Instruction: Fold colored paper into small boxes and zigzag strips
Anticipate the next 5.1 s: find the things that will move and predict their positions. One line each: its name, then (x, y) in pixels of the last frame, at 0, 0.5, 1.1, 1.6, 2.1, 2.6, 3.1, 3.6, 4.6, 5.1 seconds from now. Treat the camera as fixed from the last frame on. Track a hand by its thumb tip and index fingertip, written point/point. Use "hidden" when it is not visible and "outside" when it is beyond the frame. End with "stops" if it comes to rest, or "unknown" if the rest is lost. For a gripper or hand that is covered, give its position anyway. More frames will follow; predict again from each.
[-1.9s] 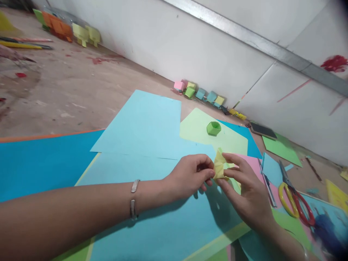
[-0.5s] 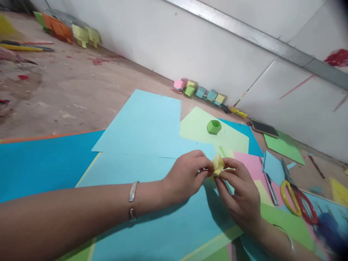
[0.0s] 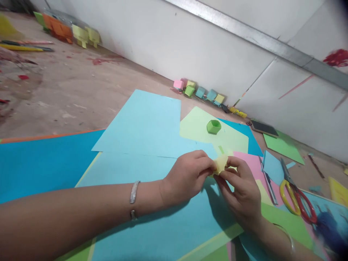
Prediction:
small yellow origami box: (220, 165) (219, 170) (223, 172) (223, 170) (225, 174) (222, 177) (222, 181) (224, 182) (220, 174) (217, 179)
left hand: (209, 168)/(215, 173) (208, 174)/(211, 174) (208, 172)/(214, 175) (215, 177)/(213, 175) (225, 173)/(219, 170) (226, 175)/(216, 173) (226, 179)/(216, 175) (229, 188)/(226, 178) (214, 169)/(215, 170) (210, 174)/(215, 178)
right hand: (220, 174)/(212, 174) (229, 173)/(227, 174) (226, 172)/(221, 177) (225, 171)/(223, 172) (230, 168)/(239, 161) (230, 168)/(226, 173) (230, 174)/(227, 175) (232, 170)/(224, 170) (226, 171)/(222, 169) (222, 174)/(220, 176)

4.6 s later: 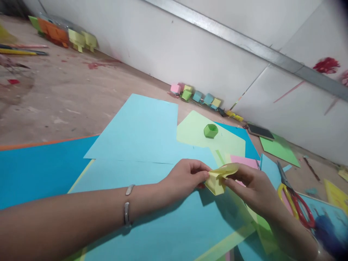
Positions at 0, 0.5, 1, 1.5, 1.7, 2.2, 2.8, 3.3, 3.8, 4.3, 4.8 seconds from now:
small yellow origami box: (217, 181) (214, 186) (214, 186) (213, 179) (211, 182) (213, 184) (211, 183) (210, 189) (213, 190) (211, 188) (211, 182)
left hand: (211, 175)/(213, 176) (207, 181)/(213, 184) (210, 177)/(214, 184) (211, 180)/(212, 174) (207, 180)/(212, 177) (208, 181)/(213, 180) (201, 180)/(207, 180) (205, 180)/(211, 184) (207, 182)/(215, 181) (219, 176)/(218, 178) (200, 179)/(209, 180)
right hand: (223, 177)/(219, 175) (219, 180)/(217, 182) (216, 182)/(216, 181) (213, 181)/(212, 181) (215, 183)/(220, 185) (215, 185)/(222, 186) (217, 184)/(222, 188) (223, 184)/(219, 190) (224, 189)/(221, 193) (220, 184)/(220, 187) (222, 180)/(220, 186)

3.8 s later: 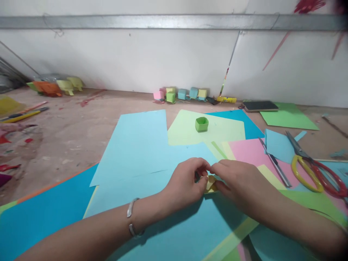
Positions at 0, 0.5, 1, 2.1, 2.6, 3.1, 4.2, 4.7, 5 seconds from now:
small yellow origami box: (210, 184) (206, 183) (207, 177) (208, 176) (210, 186) (206, 180) (209, 184) stops
left hand: (203, 177)/(210, 175) (210, 169)/(212, 171) (196, 176)/(204, 176) (203, 150)/(212, 160) (204, 152)/(227, 179) (202, 150)/(213, 185) (210, 158)/(217, 191) (211, 161)/(214, 195) (212, 163)/(216, 197)
right hand: (223, 180)/(220, 185) (216, 176)/(216, 180) (217, 172)/(216, 179) (218, 166)/(220, 176) (216, 171)/(222, 189) (209, 174)/(215, 186) (213, 171)/(217, 186) (213, 173)/(218, 188) (212, 176)/(217, 188)

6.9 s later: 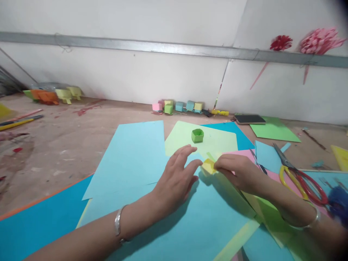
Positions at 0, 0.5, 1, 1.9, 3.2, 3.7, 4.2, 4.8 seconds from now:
small yellow origami box: (209, 167) (221, 142) stops
green paper strip: (276, 216) (276, 216) (276, 216) (276, 216) (276, 209) (294, 212) (193, 195) (194, 197)
left hand: (191, 172)/(200, 167) (207, 200)/(206, 175) (206, 200)/(207, 175) (206, 196)/(207, 174) (204, 195)/(206, 173) (202, 179)/(203, 163) (178, 195)/(175, 201) (176, 203)/(173, 211)
right hand: (220, 165)/(217, 172) (231, 147)/(224, 144) (236, 155)/(234, 160) (293, 197)/(283, 195) (300, 230)/(283, 193) (300, 202)/(302, 213) (204, 205)/(207, 210) (209, 202)/(214, 207)

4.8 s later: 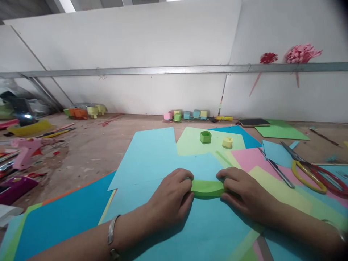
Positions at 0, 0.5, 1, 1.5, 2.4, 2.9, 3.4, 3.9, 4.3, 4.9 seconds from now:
green paper strip: (207, 188) (209, 193) (209, 193) (209, 193) (209, 197) (209, 195) (207, 193) (214, 194) (209, 195) (210, 189)
left hand: (191, 191)/(189, 198) (191, 193)/(190, 195) (193, 187)/(195, 193) (191, 187)/(193, 194) (191, 192)/(192, 196) (191, 190)/(192, 196) (205, 202)/(208, 202) (202, 200)/(216, 199) (181, 191)/(182, 205) (195, 193)/(196, 181)
right hand: (223, 192)/(227, 196) (227, 195)/(222, 185) (227, 185)/(223, 192) (226, 186)/(223, 192) (226, 186)/(228, 194) (226, 185)/(228, 193) (220, 202)/(214, 199) (248, 220)/(254, 235) (249, 219)/(257, 237) (242, 201)/(241, 212)

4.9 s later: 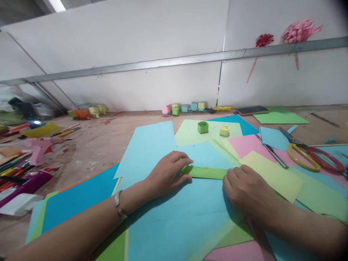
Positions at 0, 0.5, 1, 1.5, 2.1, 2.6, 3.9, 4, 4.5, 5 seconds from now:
green paper strip: (206, 173) (205, 173) (206, 173) (203, 179) (204, 184) (200, 187) (202, 194) stops
left hand: (192, 176)/(192, 166) (184, 163)/(191, 162) (190, 173)/(193, 162) (187, 174)/(195, 172) (188, 175)/(193, 177) (185, 174)/(190, 180) (192, 179)/(192, 185) (189, 178)/(190, 187) (189, 182)/(189, 190) (191, 187)/(188, 194)
right hand: (236, 181)/(234, 190) (224, 162)/(222, 165) (221, 161)/(220, 166) (218, 173)/(217, 176) (217, 174)/(214, 179) (219, 180)/(216, 187) (218, 180)/(215, 188) (219, 182)/(212, 188) (218, 187)/(215, 194) (215, 189)/(219, 198)

